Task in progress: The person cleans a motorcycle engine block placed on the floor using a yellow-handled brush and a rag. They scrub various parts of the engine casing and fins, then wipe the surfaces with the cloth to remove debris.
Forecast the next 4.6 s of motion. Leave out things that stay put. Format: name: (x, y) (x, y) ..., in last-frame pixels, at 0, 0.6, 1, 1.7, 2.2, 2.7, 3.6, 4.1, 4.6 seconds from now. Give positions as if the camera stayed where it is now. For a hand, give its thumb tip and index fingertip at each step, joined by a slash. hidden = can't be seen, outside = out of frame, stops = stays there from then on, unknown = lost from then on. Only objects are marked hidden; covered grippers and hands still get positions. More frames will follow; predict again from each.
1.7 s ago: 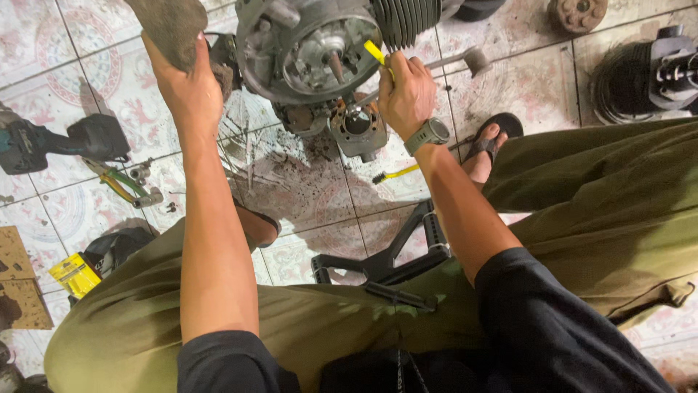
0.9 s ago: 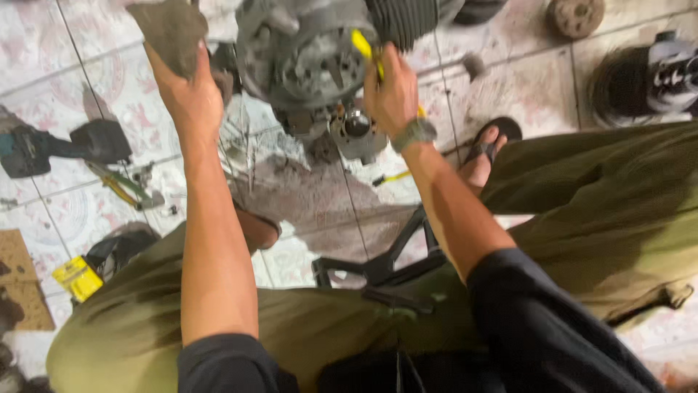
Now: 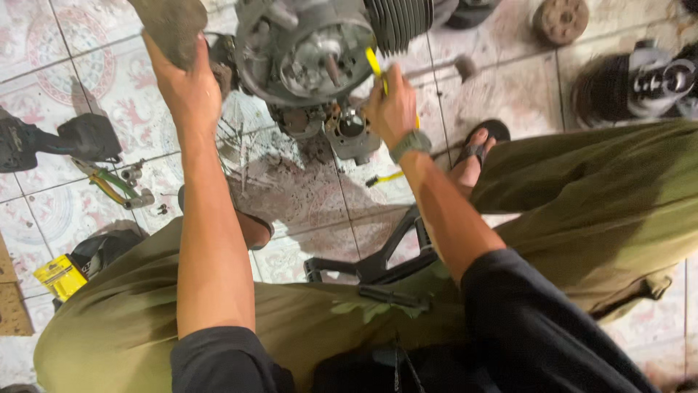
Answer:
yellow-handled brush: (383, 79) (380, 92) (383, 86) (388, 77) (383, 74) (392, 68) (392, 100) (376, 89) (373, 88)
dirty brown rag: (172, 26) (182, 35) (185, 38) (175, 22) (175, 25) (179, 24) stops
right hand: (381, 78)/(379, 85) (383, 102)/(380, 95) (400, 99)/(380, 80) (405, 90)/(397, 77) (407, 86)/(394, 79) (413, 70)/(410, 67) (408, 108)/(408, 107) (400, 89)/(398, 105) (392, 90)/(409, 105)

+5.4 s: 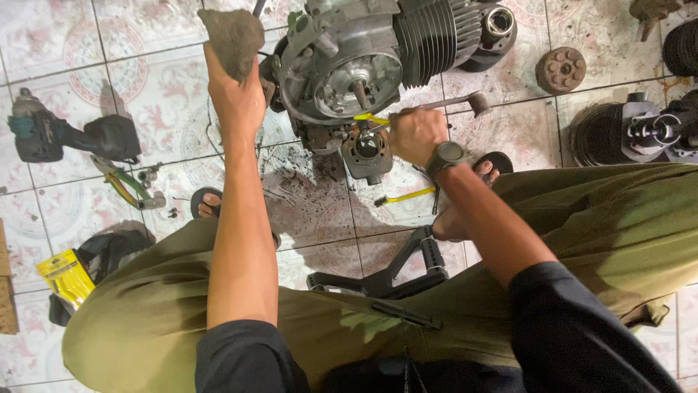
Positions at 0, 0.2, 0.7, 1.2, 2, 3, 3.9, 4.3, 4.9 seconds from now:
yellow-handled brush: (381, 121) (411, 110) (407, 107) (411, 98) (406, 110) (406, 105) stops
left hand: (254, 54)/(202, 44) (254, 59)/(205, 44) (250, 58)/(202, 43) (251, 57)/(205, 41) (253, 56)/(208, 37) (251, 56)/(205, 40) (251, 58)/(205, 41) (253, 58)/(208, 39) (251, 56)/(218, 33)
right hand: (402, 127)/(410, 143) (436, 110)/(441, 130) (429, 116)/(436, 119) (434, 97)/(434, 100) (425, 105)/(429, 116) (432, 100)/(430, 113) (445, 92)/(444, 108) (431, 87)/(434, 100) (439, 100)/(436, 111)

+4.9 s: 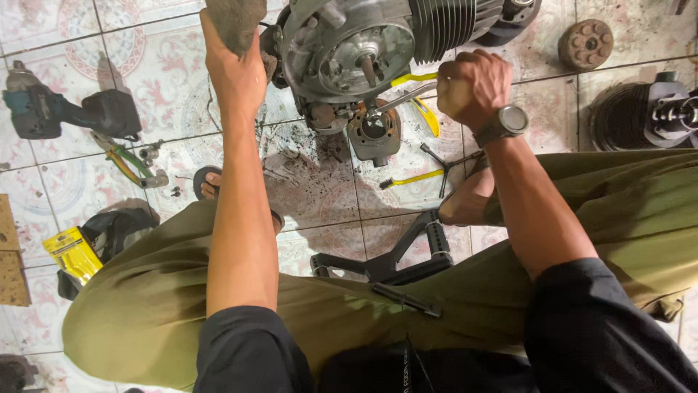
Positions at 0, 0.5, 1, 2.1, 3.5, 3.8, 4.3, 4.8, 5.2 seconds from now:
yellow-handled brush: (422, 77) (399, 94) (398, 94) (393, 103) (383, 109) (381, 110) (351, 113) (336, 115) (346, 121)
dirty brown rag: (236, 22) (239, 17) (235, 11) stops
left hand: (252, 25)/outside (255, 25)/(215, 4) (252, 23)/outside (248, 22)/outside (250, 21)/(200, 2) (249, 22)/outside (249, 20)/outside (247, 22)/outside (247, 22)/(227, 5)
right hand: (455, 77)/(451, 88) (423, 98)/(420, 97) (419, 100)/(418, 96) (413, 109)/(411, 109) (400, 118)/(393, 117) (394, 120)/(397, 118) (369, 123)/(367, 125) (348, 132)/(355, 125) (360, 139)/(365, 136)

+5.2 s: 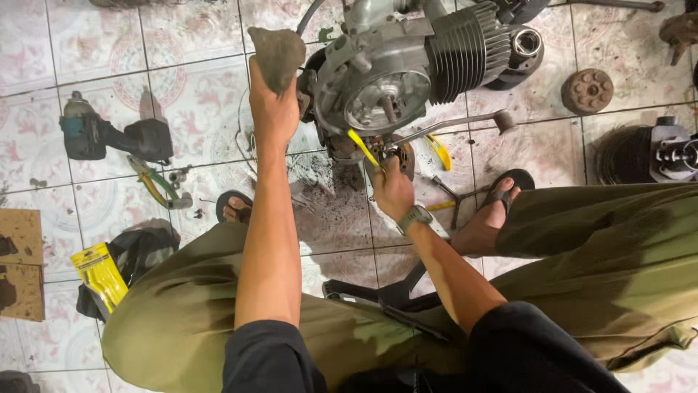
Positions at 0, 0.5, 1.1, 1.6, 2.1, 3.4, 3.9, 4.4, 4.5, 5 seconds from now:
yellow-handled brush: (368, 153) (380, 210) stops
dirty brown rag: (278, 56) (244, 149) (372, 161) (419, 59) (418, 55) (450, 51) (399, 68) (438, 52) (419, 62) (388, 72)
left hand: (292, 67)/(276, 52) (222, 113)/(229, 121) (390, 114)/(386, 133) (324, 60)/(306, 53) (318, 62)/(300, 53) (322, 63)/(295, 50) (323, 68)/(295, 48) (309, 79)/(281, 60) (296, 82)/(282, 67) (297, 83)/(287, 72)
right hand: (379, 170)/(384, 166) (390, 216)/(390, 207) (383, 142)/(385, 128) (395, 79)/(405, 58) (405, 71)/(410, 67) (437, 77)/(435, 52) (364, 92)/(368, 77) (426, 82)/(425, 55) (398, 81)/(392, 57) (371, 105)/(366, 88)

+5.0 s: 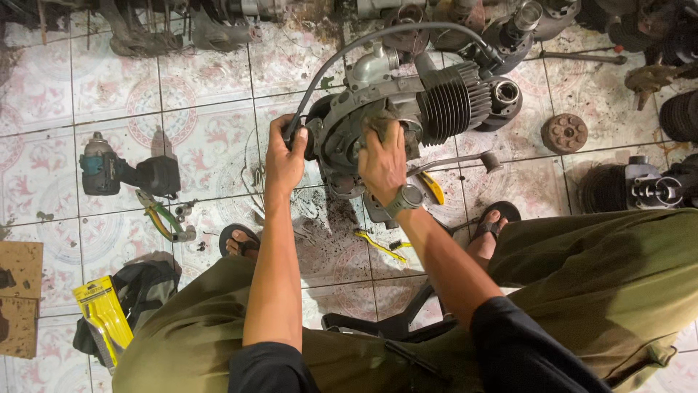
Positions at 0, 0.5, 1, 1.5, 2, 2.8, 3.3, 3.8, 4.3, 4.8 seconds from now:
dirty brown rag: (384, 120) (370, 120) (380, 116) (361, 118) (406, 138) (356, 129) (354, 129) (370, 139) (362, 131) (347, 129)
right hand: (368, 148)/(364, 133) (354, 139)/(355, 127) (373, 138)/(366, 122) (357, 137)/(354, 127) (417, 123)/(410, 113) (358, 149)/(356, 130) (348, 155)/(345, 146) (353, 175)/(342, 157) (366, 155)/(360, 139) (344, 153)/(341, 151)

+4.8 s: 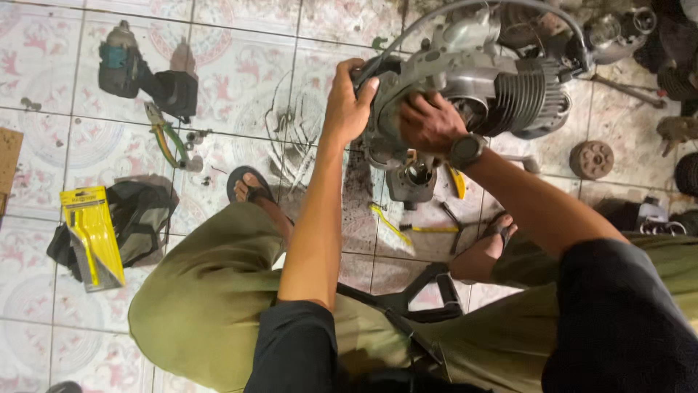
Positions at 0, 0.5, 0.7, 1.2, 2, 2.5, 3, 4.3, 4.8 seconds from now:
dirty brown rag: (414, 98) (429, 114) (414, 127) (423, 134) (412, 144) (424, 135) (420, 148) (424, 149) (395, 170)
left hand: (374, 84)/(364, 71) (372, 84)/(359, 69) (372, 78)/(357, 63) (375, 82)/(360, 67) (377, 83)/(361, 69) (376, 84)/(362, 73) (378, 84)/(363, 72) (373, 93)/(345, 82) (393, 160)/(397, 165)
right hand: (402, 122)/(400, 119) (417, 117)/(404, 113) (406, 155)/(397, 148) (427, 136)/(441, 132) (377, 138)/(377, 132) (393, 144)/(398, 130) (381, 142)/(384, 126) (393, 157)/(388, 146) (390, 180)/(392, 175)

